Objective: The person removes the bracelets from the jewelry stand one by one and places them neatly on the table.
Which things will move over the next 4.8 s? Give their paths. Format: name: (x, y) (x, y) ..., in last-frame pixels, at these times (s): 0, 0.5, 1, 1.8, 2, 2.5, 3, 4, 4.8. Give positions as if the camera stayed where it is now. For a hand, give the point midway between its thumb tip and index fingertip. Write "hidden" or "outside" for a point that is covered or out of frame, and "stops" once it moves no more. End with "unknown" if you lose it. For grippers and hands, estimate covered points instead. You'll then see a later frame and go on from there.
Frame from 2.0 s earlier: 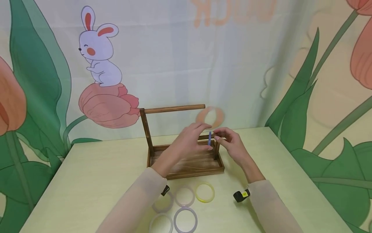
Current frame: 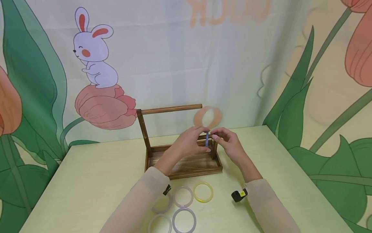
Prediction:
blue bangle bracelet: (207, 140) (207, 139) (198, 135) (177, 140) (175, 144) (172, 155) (180, 164) (205, 212) (206, 214)
left hand: (208, 138) (208, 137) (200, 134) (181, 138) (178, 141) (177, 152) (183, 162) (206, 204) (205, 207)

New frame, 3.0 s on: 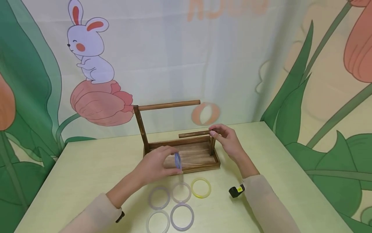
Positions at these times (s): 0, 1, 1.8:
blue bangle bracelet: (178, 161) (203, 208) (203, 210)
left hand: (181, 158) (204, 200) (203, 203)

